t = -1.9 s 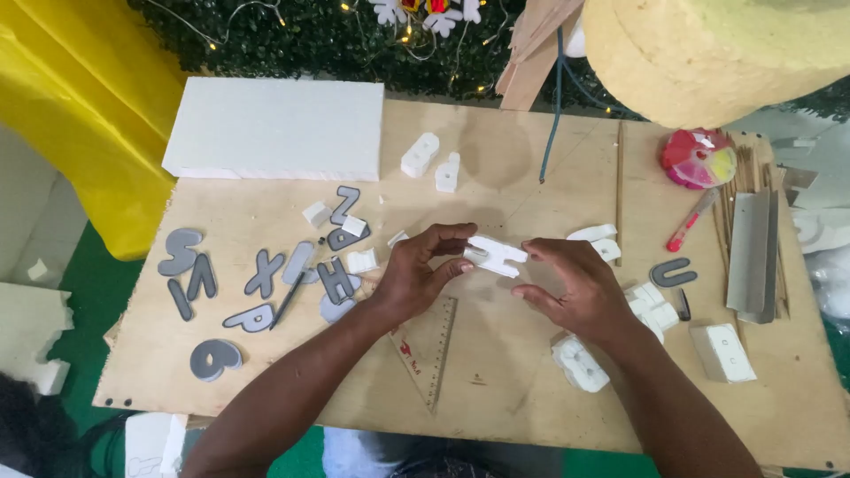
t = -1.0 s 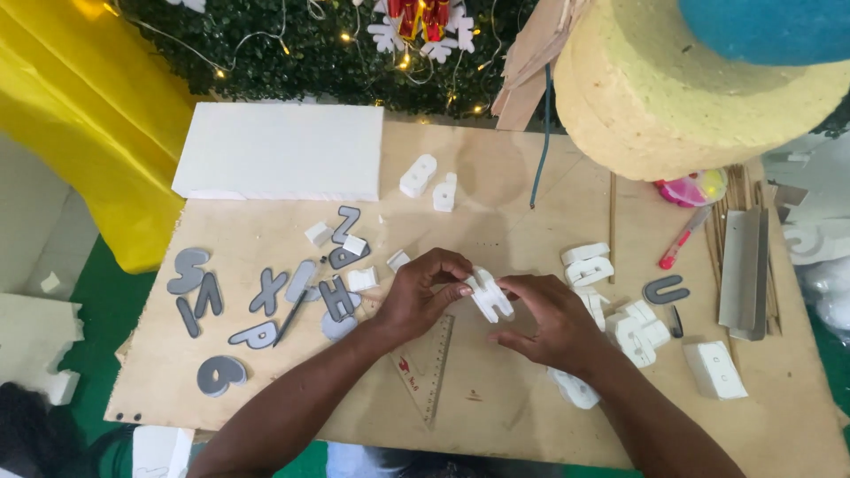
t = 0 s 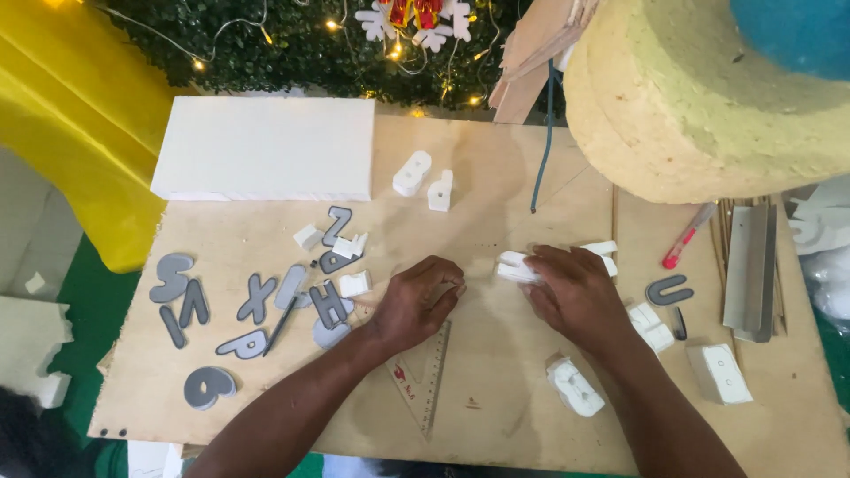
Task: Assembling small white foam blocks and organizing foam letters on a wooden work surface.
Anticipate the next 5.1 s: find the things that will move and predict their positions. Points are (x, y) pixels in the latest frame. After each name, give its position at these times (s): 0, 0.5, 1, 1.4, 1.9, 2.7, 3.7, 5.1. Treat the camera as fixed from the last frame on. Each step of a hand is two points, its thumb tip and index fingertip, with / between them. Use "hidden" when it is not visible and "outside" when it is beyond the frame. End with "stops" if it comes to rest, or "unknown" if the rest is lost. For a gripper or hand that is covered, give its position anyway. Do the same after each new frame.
white foam letter H: (518, 268) (516, 262) (513, 262) (512, 258) (512, 254) (512, 252) (512, 249) (517, 284)
right hand: (532, 282)/(527, 263) (534, 275)/(526, 259) (529, 275)/(525, 257) (529, 269)/(522, 254) (527, 264)/(520, 249) (526, 260)/(521, 249) (525, 259)/(520, 246) (535, 300)/(527, 281)

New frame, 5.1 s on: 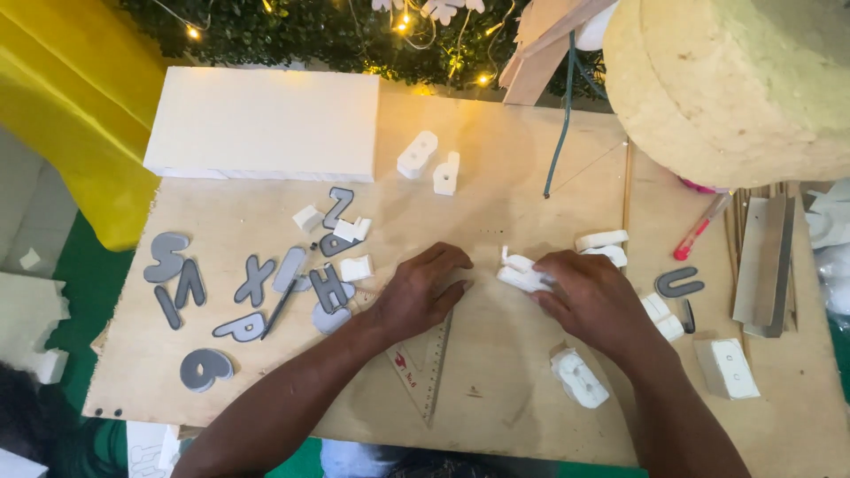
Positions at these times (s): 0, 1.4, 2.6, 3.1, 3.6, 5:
white foam letter H: (523, 274) (510, 275) (524, 235) (523, 228) stops
left hand: (463, 280)/(474, 263) (440, 260)/(453, 249) (445, 266)/(445, 263) stops
right hand: (541, 290)/(534, 271) (529, 293)/(523, 270) (540, 242)/(535, 238) (542, 232)/(534, 226) (542, 232)/(532, 222) (541, 231)/(531, 217)

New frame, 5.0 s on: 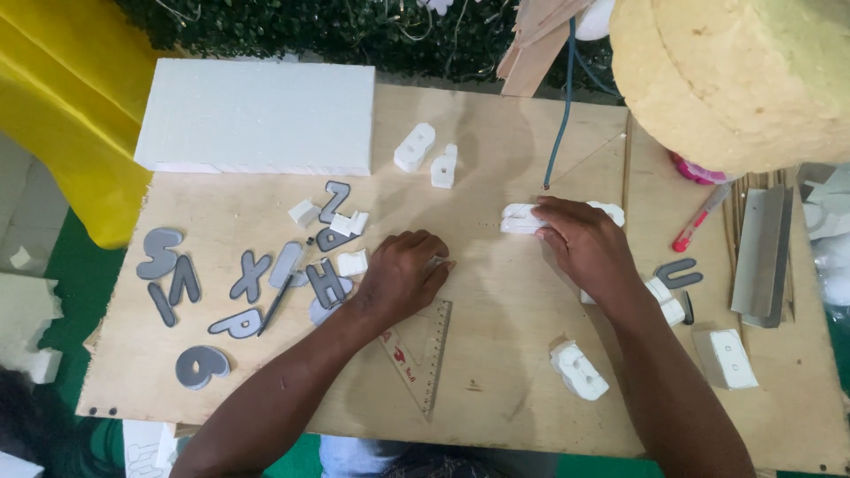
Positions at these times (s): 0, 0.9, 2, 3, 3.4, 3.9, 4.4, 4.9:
white foam letter H: (522, 218) (522, 217) (523, 217) (573, 244) (505, 281) (506, 277) (511, 279) (504, 287)
left hand: (442, 263)/(444, 257) (443, 263)/(445, 257) (443, 262)/(445, 256) (459, 262)/(450, 258) (478, 291)/(468, 270) (454, 264)/(458, 261) (402, 237)/(405, 228) (482, 320)/(484, 253)
right hand: (541, 225)/(531, 211) (540, 224)/(532, 210) (535, 229)/(534, 213) (586, 267)/(603, 239) (506, 312)/(518, 285) (513, 298)/(521, 275) (525, 302)/(535, 275) (520, 302)/(529, 274)

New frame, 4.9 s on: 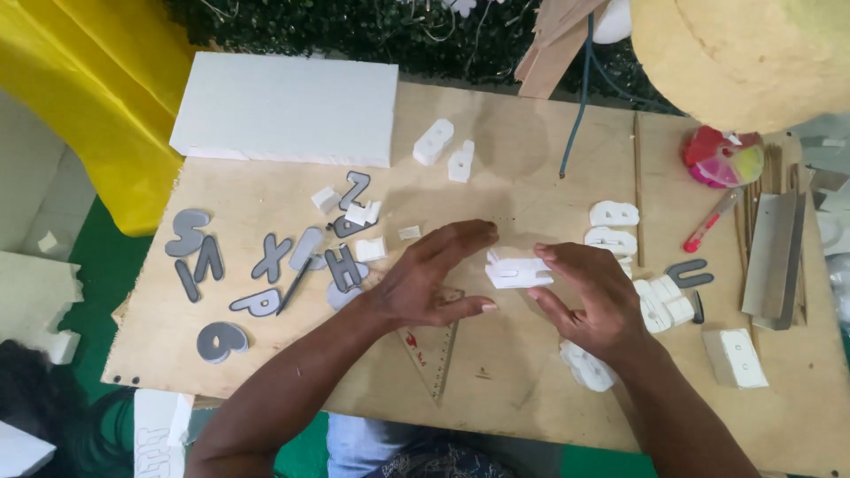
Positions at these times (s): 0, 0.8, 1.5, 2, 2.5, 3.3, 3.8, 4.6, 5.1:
left hand: (496, 302)/(500, 236) (487, 272)/(491, 238) (503, 313)/(495, 283) (499, 295)/(497, 252) (498, 293)/(503, 240) (499, 287)/(505, 248) (499, 296)/(497, 233) (487, 270)/(493, 243) (481, 262)/(493, 242)
right hand: (533, 287)/(542, 258) (541, 277)/(552, 246) (543, 275)/(534, 251) (528, 282)/(533, 252) (527, 285)/(532, 250) (522, 296)/(532, 251) (522, 293)/(537, 245) (515, 289)/(522, 252) (525, 294)/(516, 253)

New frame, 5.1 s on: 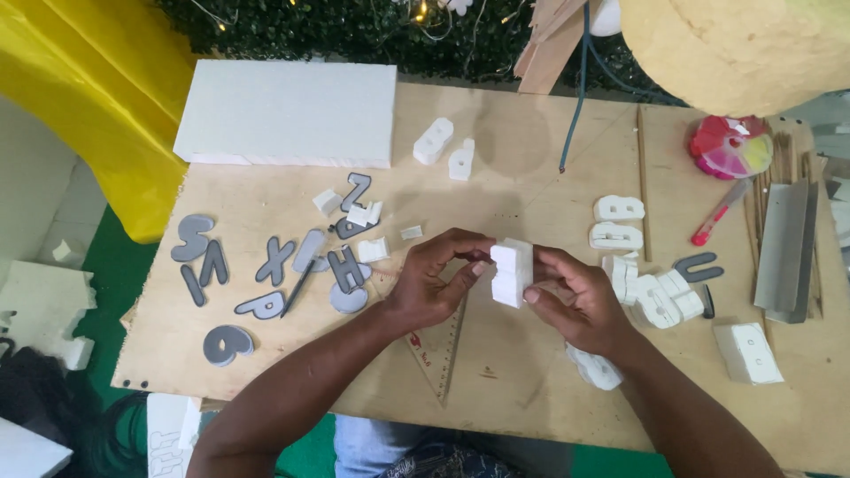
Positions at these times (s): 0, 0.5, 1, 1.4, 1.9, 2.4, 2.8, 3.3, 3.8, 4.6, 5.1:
white foam letter H: (511, 271) (511, 263) (499, 266) (519, 314) (504, 322) (502, 340) stops
small grooved white foam block: (620, 276) (620, 276) (620, 276) (620, 276) (620, 276) (620, 276) (620, 276) (620, 276) (620, 276) (610, 276) (589, 293)
left hand: (483, 264)/(494, 243) (494, 277)/(498, 234) (486, 275)/(482, 239) (513, 322)/(511, 284) (498, 312)/(497, 292) (491, 338)/(498, 295) (498, 356)/(515, 311) (497, 359)/(509, 307) (494, 357)/(507, 308) stops
right hand: (529, 295)/(519, 253) (522, 289)/(521, 243) (575, 263)/(570, 239) (670, 225)/(666, 212) (647, 269)/(642, 244) (611, 345)/(596, 319) (539, 388)/(529, 352) (656, 356)/(652, 330) (628, 336)/(639, 295) (620, 317)/(620, 273) (597, 343)/(605, 297)

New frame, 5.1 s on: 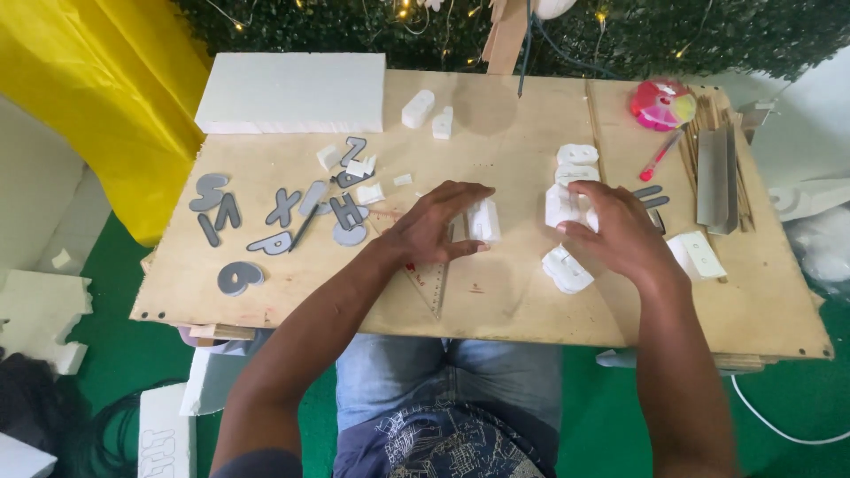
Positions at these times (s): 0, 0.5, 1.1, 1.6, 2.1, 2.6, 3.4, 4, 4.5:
white foam letter H: (483, 220) (483, 216) (478, 210) (476, 207) (479, 205) (486, 223) (512, 262) (508, 253) (508, 253)
small grooved white foam block: (562, 206) (513, 202) (513, 212) (514, 214) (513, 213) (515, 214) (507, 196) (504, 177) (500, 172)
left hand: (479, 245)/(492, 193) (480, 243)/(492, 188) (479, 239)/(482, 181) (478, 238)/(478, 179) (485, 238)/(478, 178) (486, 254)/(493, 195) (500, 292)/(531, 230) (491, 191)/(487, 157) (490, 186)/(486, 162)
right hand: (569, 227)/(572, 190) (521, 225)/(516, 180) (520, 237)/(516, 193) (525, 238)/(519, 190) (528, 237)/(521, 191) (526, 238)/(522, 192) (520, 225)/(518, 180) (518, 199)/(514, 158) (518, 187)/(507, 162)

